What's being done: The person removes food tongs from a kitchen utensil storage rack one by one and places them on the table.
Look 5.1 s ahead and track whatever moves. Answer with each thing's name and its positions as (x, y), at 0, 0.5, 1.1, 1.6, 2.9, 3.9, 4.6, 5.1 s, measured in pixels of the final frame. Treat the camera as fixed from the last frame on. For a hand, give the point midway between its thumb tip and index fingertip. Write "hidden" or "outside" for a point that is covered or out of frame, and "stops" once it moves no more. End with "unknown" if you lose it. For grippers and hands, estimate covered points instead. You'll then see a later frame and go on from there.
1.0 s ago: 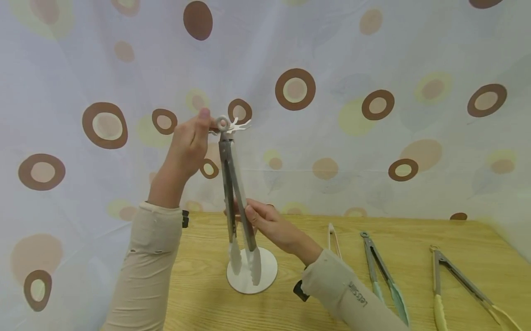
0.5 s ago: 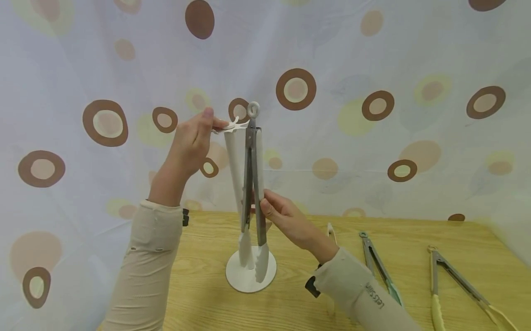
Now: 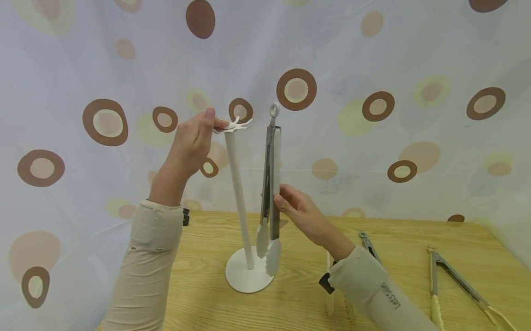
steel tongs with white tips: (271, 191) (286, 193) (293, 202) (294, 225) (292, 258) (296, 268) (295, 271) hidden
right hand: (275, 194) (289, 191) (297, 196) (300, 211) (292, 241) (293, 251) (294, 253) unknown

